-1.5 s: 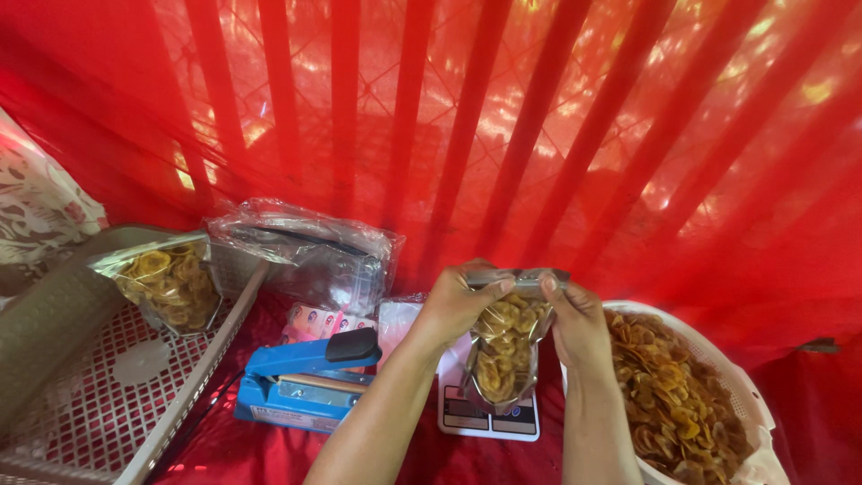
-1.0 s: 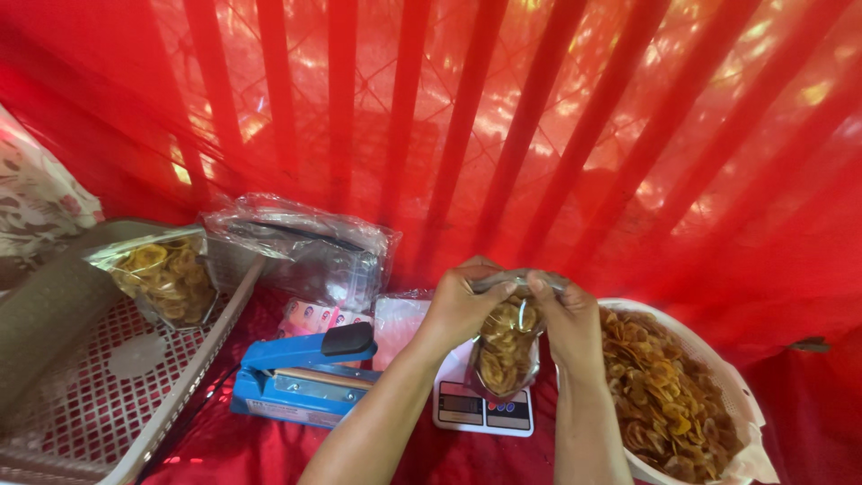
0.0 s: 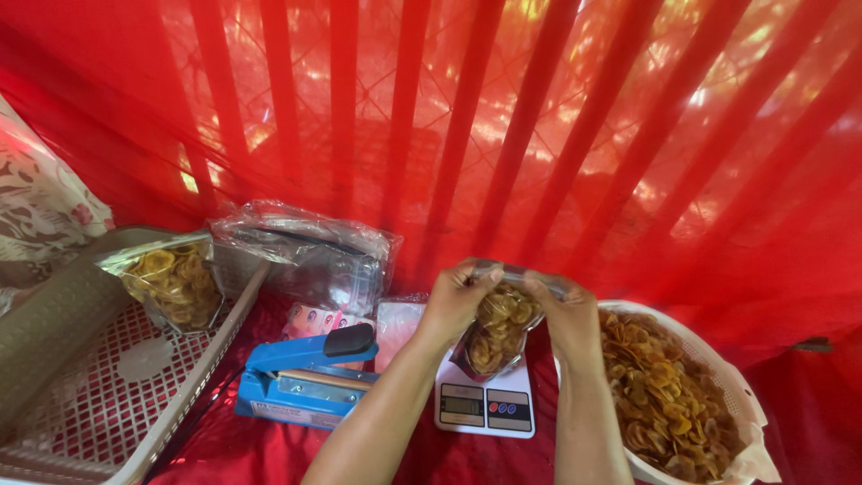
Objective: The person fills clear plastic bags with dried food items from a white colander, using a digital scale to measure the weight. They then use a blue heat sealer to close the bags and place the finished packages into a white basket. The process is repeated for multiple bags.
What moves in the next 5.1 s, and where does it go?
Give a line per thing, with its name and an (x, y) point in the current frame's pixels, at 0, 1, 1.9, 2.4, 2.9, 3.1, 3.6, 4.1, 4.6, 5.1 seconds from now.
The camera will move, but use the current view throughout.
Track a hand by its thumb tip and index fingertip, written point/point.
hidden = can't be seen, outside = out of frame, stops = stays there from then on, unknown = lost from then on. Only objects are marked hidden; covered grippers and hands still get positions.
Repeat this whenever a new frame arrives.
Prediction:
clear pouch filled with dried chips: (498, 323) (535, 306) (511, 334) (519, 327) (450, 422) (370, 453) (318, 462) (301, 470) stops
left hand: (500, 274)/(505, 274) (522, 328)/(520, 308) (495, 267)/(511, 283) (523, 315)/(522, 304) (452, 411)/(456, 391) (375, 444)/(379, 417) (314, 440)/(329, 423) (300, 442)/(314, 431) (296, 443)/(311, 433) (294, 446)/(308, 432)
right hand: (530, 282)/(528, 276) (594, 273)/(582, 269) (549, 280)/(541, 278) (573, 274)/(557, 271) (497, 302)/(482, 292) (448, 315)/(433, 301) (343, 369)/(327, 344) (354, 385)/(338, 358) stops

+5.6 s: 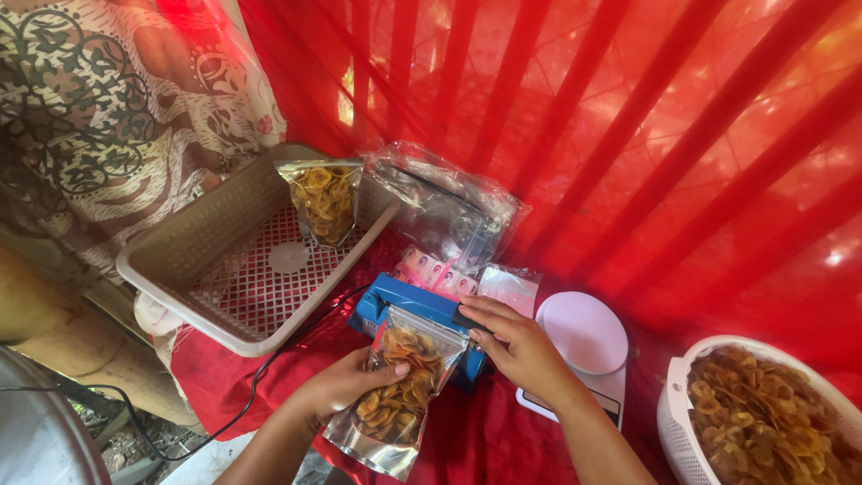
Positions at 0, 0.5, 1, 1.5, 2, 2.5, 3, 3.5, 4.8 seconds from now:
clear pouch filled with dried chips: (397, 389) (394, 388) (394, 388) (394, 385) (394, 385) (391, 386) (393, 385) (392, 387) (426, 401)
left hand: (404, 367)/(415, 362) (402, 366)/(411, 360) (401, 368)/(408, 361) (401, 366)/(411, 364) (401, 367)/(412, 364) (401, 367)/(412, 366) (401, 367)/(413, 369) (401, 368)/(412, 368) (424, 407)/(432, 381)
right hand: (473, 335)/(461, 308) (472, 336)/(460, 310) (472, 339)/(461, 311) (473, 336)/(462, 311) (473, 336)/(462, 310) (474, 335)/(463, 310) (473, 337)/(464, 312) (473, 336)/(463, 312) (472, 306)/(472, 266)

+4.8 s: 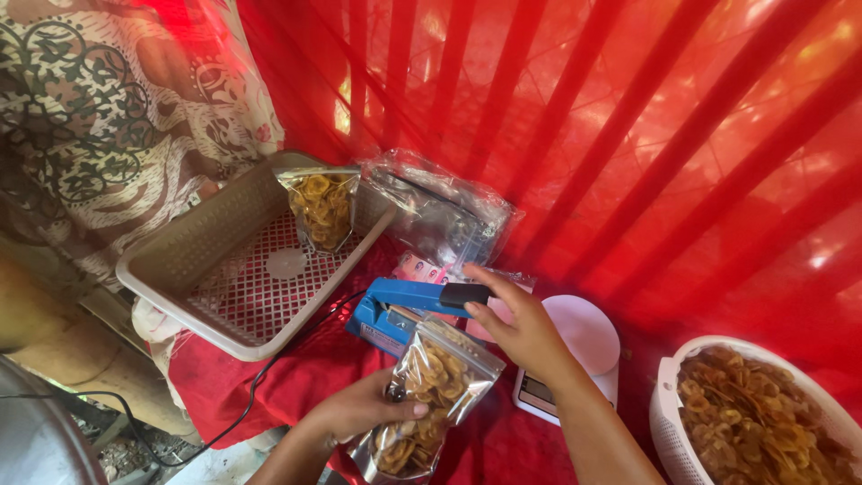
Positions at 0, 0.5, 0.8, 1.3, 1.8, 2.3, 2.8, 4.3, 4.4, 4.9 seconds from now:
clear pouch filled with dried chips: (426, 404) (442, 396) (434, 365) (423, 419) (450, 428) (453, 429) (454, 429) (454, 431) (453, 431) (471, 440)
blue heat sealer: (415, 317) (389, 348) (389, 348) (389, 348) (409, 341) (406, 337) (407, 336) (413, 333) stops
left hand: (424, 410)/(431, 385) (440, 411)/(451, 376) (434, 391)/(438, 347) (426, 437)/(436, 405) (459, 425)/(465, 412) (463, 422)/(471, 409) (466, 424)/(475, 407) (463, 421)/(472, 414) (463, 421)/(472, 414) (473, 448)/(482, 422)
right hand: (470, 310)/(470, 270) (499, 344)/(497, 354) (493, 309)/(490, 317) (492, 310)/(493, 279) (476, 340)/(463, 311) (476, 348)/(464, 319) (475, 348)/(464, 321) (478, 349)/(467, 324) (478, 350)/(467, 324) (475, 331)/(461, 305)

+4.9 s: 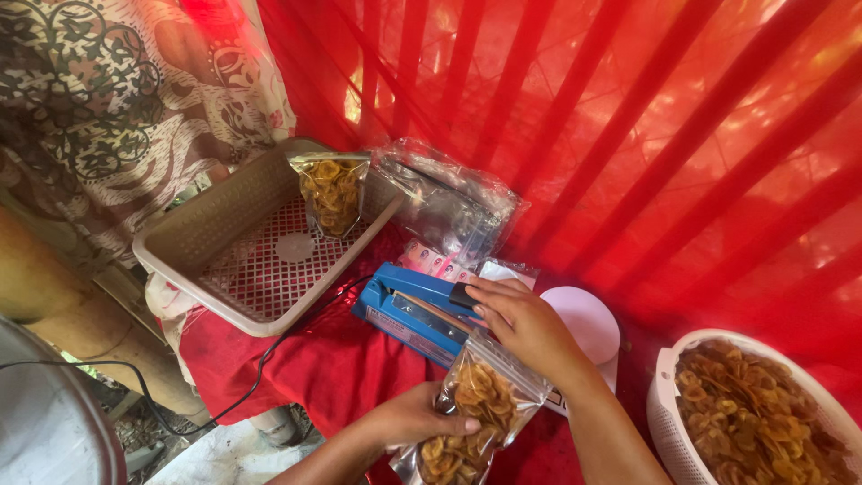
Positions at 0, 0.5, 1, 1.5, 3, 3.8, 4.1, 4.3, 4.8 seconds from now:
clear pouch filled with dried chips: (471, 418) (475, 410) (458, 406) (459, 408) (460, 411) (488, 424) (498, 426) (492, 424) (276, 192)
left hand: (474, 424)/(483, 402) (477, 426)/(484, 398) (468, 399)/(477, 389) (470, 401)/(477, 389) (472, 402)/(480, 391) (489, 436)/(491, 407) (497, 444)/(500, 408) (493, 453)/(496, 405) (278, 206)/(276, 178)
right hand: (479, 312)/(466, 287) (504, 318)/(500, 302) (477, 319)/(468, 289) (479, 326)/(467, 304) (482, 332)/(470, 307) (506, 308)/(502, 277) (511, 352)/(511, 351) (507, 360)/(507, 361) (543, 342)/(533, 321)

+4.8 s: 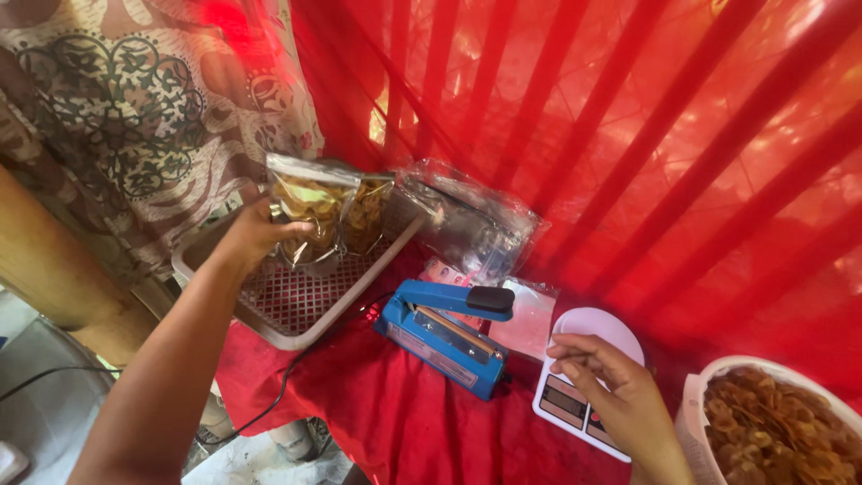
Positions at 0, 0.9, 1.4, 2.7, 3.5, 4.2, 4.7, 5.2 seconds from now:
clear pouch filled with dried chips: (310, 212) (352, 182) (363, 185) stops
empty silver-backed pouch: hidden hidden hidden (496, 182) (653, 286) (603, 296) (614, 302) (627, 290)
clear pouch filled with dried chips: (365, 213) (385, 198) stops
left hand: (311, 225)/(309, 198) (368, 222)/(332, 209) (384, 180)/(381, 178) (457, 159)/(461, 159) (723, 344)/(680, 335) (700, 327)/(673, 323) (679, 324)/(675, 326) (657, 313)/(642, 322)
right hand: (568, 365)/(558, 343) (580, 362)/(574, 339) (609, 343)/(602, 321) (607, 342)/(605, 322) (679, 356)/(691, 317) (679, 355)/(676, 327) (690, 330)/(691, 319) (690, 328)/(694, 321)

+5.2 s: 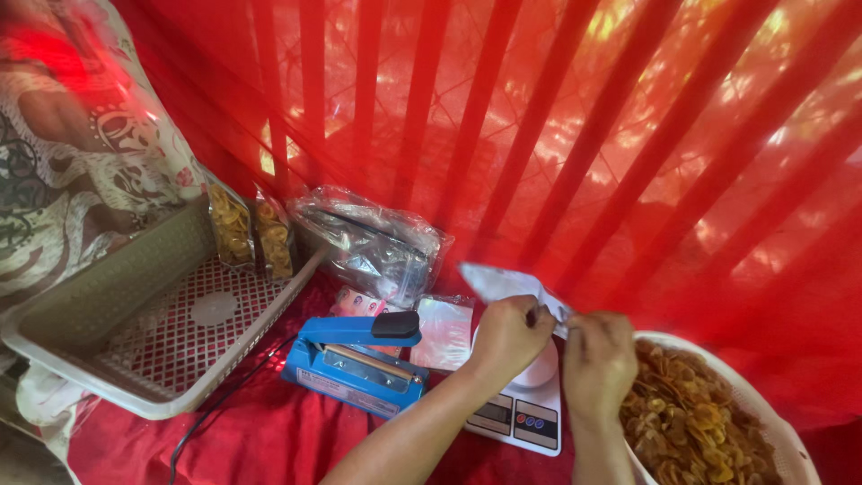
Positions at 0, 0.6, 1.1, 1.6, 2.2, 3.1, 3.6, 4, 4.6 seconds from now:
empty silver-backed pouch: (519, 292) (588, 296) (571, 297) (591, 310) (607, 306) (591, 321) (542, 320) (531, 319) (545, 343)
left hand: (547, 310)/(536, 321) (526, 280)/(487, 243) (545, 299)/(531, 309) (556, 320)/(552, 309) (534, 290)/(528, 278) (523, 292)/(501, 300) (577, 389)/(614, 311) (572, 370)/(591, 292) (590, 389)/(601, 312)
right hand: (576, 320)/(578, 313) (634, 324)/(637, 314) (583, 324)/(586, 306) (600, 329)/(600, 314) (641, 335)/(650, 317) (649, 348)/(644, 332) (592, 347)/(590, 322) (719, 363)/(721, 353) (674, 356)/(673, 350)

